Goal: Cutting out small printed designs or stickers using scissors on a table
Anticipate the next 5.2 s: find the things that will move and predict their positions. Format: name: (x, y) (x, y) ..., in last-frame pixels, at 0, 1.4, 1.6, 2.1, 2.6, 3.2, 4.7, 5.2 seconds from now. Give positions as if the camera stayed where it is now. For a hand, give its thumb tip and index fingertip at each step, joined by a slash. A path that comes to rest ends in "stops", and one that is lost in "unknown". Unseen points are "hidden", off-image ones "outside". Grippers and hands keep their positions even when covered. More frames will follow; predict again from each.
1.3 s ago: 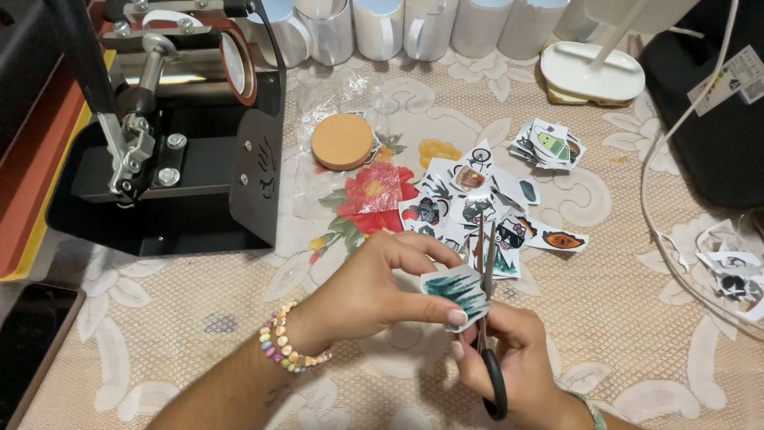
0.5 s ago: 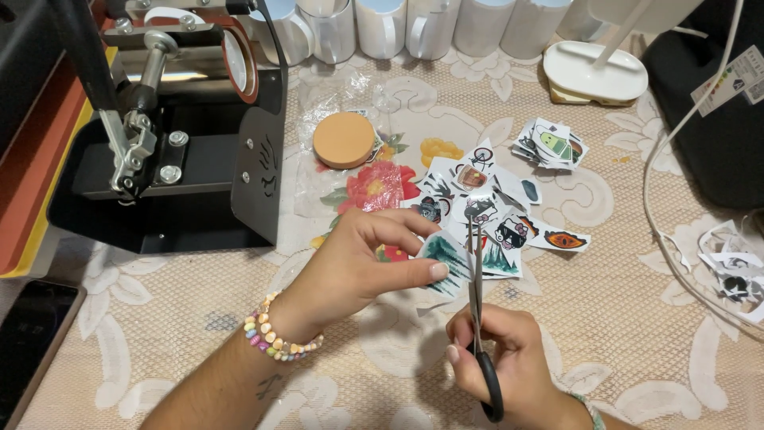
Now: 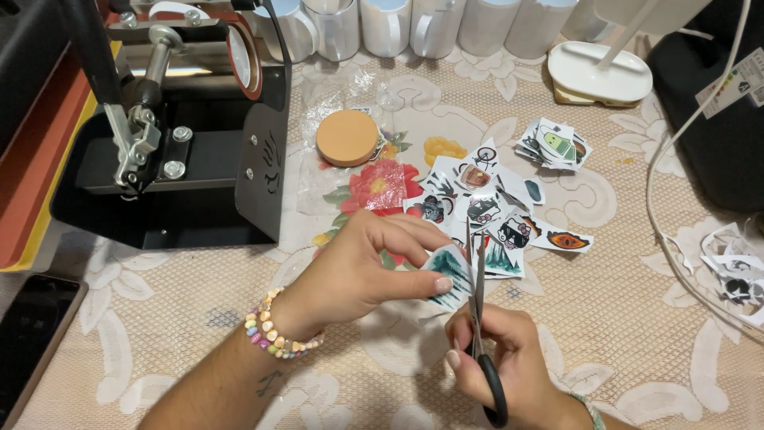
teal pine forest sticker: (448, 276) (448, 288) (450, 287) (454, 294) (461, 313) (451, 290) (440, 293) (441, 297)
left hand: (447, 286)/(427, 286) (454, 291)/(446, 288) (455, 291)/(441, 288) (456, 308)/(438, 304) (470, 342)/(460, 317) (449, 304)/(426, 300) (447, 293)/(439, 287) (451, 295)/(445, 290)
right hand: (448, 351)/(467, 353) (443, 361)/(463, 360) (447, 358)/(466, 358) (454, 352)/(470, 354) (453, 352)/(446, 332) (453, 350)/(473, 357) (440, 363)/(465, 365) (442, 362)/(464, 362)

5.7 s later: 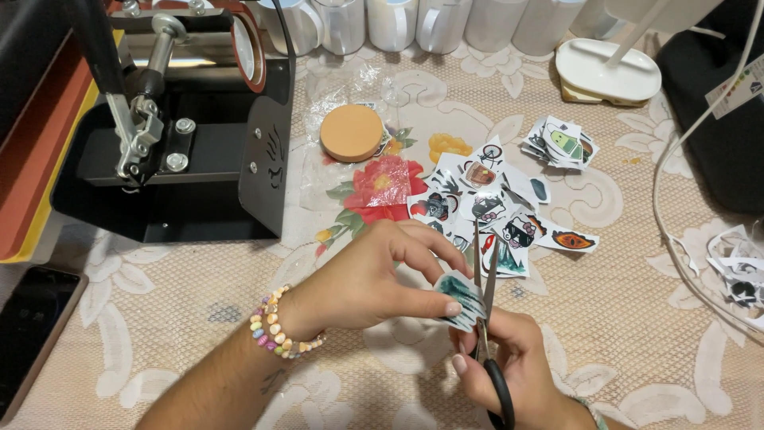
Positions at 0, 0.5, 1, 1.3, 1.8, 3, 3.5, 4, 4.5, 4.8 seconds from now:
teal pine forest sticker: (460, 299) (465, 316) (453, 293) (444, 288) (442, 295) (445, 308) (452, 309) (457, 314) (450, 305) (449, 304)
left hand: (460, 311)/(454, 306) (472, 339)/(457, 327) (451, 296)/(435, 296) (448, 286)/(442, 284) (450, 287)/(444, 286) (452, 303)/(444, 300) (458, 312)/(447, 307) (456, 320)/(444, 318) (450, 306)/(443, 300) (450, 302)/(444, 299)

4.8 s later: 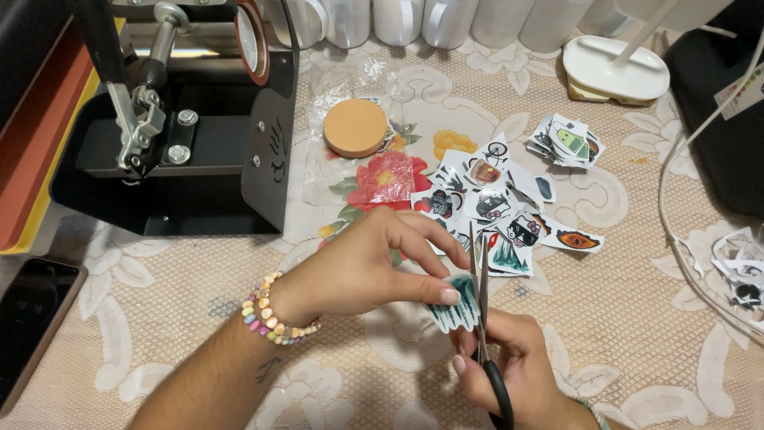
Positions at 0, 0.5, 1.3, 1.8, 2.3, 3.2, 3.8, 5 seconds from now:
black-handled scissors: (482, 336) (480, 336) (482, 334) (481, 332) (480, 334) (483, 330) (480, 330) (460, 344)
teal pine forest sticker: (455, 302) (453, 309) (453, 306) (452, 302) (453, 315) (451, 304) (440, 288) (445, 241)
left hand: (457, 300)/(449, 297) (461, 301)/(453, 301) (461, 301)/(453, 298) (460, 294)/(458, 294) (461, 309)/(455, 308) (459, 295)/(450, 297) (456, 281)/(443, 285) (448, 264)/(437, 275)
right hand: (454, 355)/(476, 364) (450, 356)/(470, 363) (454, 352)/(474, 362) (452, 351)/(475, 363) (453, 354)/(467, 361) (454, 347)/(476, 359) (454, 350)/(473, 357) (465, 390)/(475, 342)

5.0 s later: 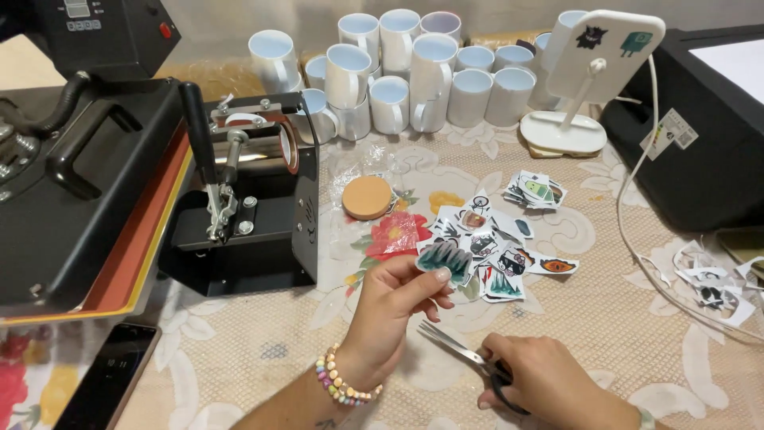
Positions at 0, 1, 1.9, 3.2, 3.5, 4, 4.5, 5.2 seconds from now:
teal pine forest sticker: (444, 259) (440, 319) (433, 334) (441, 386) (435, 375) (436, 352) (442, 327) (445, 294)
left hand: (448, 275)/(442, 285) (445, 327)/(446, 340) (436, 344)/(434, 366) (442, 347)/(453, 371) (458, 400)/(454, 374) (442, 361)/(447, 363) (449, 342)/(444, 326) (355, 258)/(369, 244)
right hand: (486, 405)/(490, 361) (441, 312)/(441, 312) (471, 320)/(465, 322) (458, 398)/(476, 412) (456, 389)/(464, 401) (435, 377)/(435, 396) (476, 358)/(464, 345) (467, 306)/(463, 311)

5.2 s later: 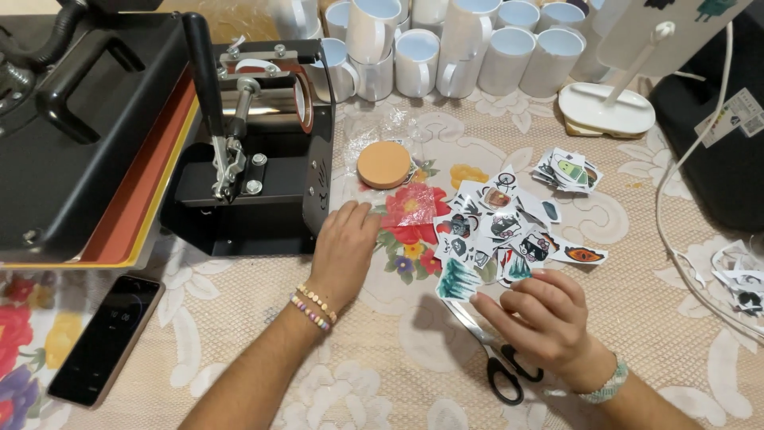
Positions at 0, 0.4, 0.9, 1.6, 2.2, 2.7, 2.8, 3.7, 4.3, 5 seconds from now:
teal pine forest sticker: (458, 281) (444, 258) (423, 226) (421, 216) (410, 189) hidden hidden hidden hidden hidden
white paper trimmings: hidden hidden hidden hidden hidden hidden hidden hidden (525, 318) (757, 253)
left hand: (361, 234)/(377, 220) (373, 224)/(384, 207) (384, 225)/(393, 221) (384, 224)/(397, 212) (384, 222)/(396, 203) (386, 224)/(399, 205) (385, 224)/(399, 208) (449, 290)/(467, 277) (509, 302)/(508, 297) (508, 270)/(518, 250)
right hand: (481, 295)/(477, 300) (461, 274)/(462, 279) (435, 236)/(435, 238) (434, 221)/(431, 220) (409, 196)/(413, 200) (430, 202)/(429, 198) (464, 264)/(454, 251) (500, 344)/(491, 334) (525, 308)/(517, 284) outside

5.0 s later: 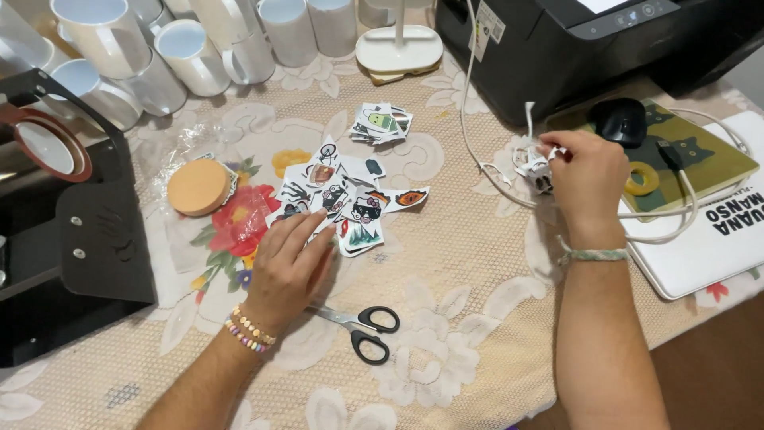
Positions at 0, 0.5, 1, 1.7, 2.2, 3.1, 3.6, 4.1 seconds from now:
black-handled scissors: (349, 320) (349, 320) (351, 323) (345, 333) (379, 256) (372, 270) (375, 265) (368, 267)
teal pine forest sticker: (361, 236) (361, 236) (365, 235) (349, 239) (321, 312) (329, 314) (334, 316) (334, 324)
left hand: (334, 247)/(332, 226) (342, 260)/(344, 251) (348, 249)/(351, 251) (333, 252)/(334, 254) (305, 313)/(307, 310) (317, 302)/(309, 338) (328, 323)/(315, 340) (336, 338)/(330, 335)
right hand: (551, 149)/(543, 139) (363, 304)/(360, 289) (370, 346)/(345, 327) (365, 343)/(338, 331) (353, 293)/(365, 273) (345, 311)/(354, 289) (349, 302)/(355, 284) (345, 300)/(349, 287)

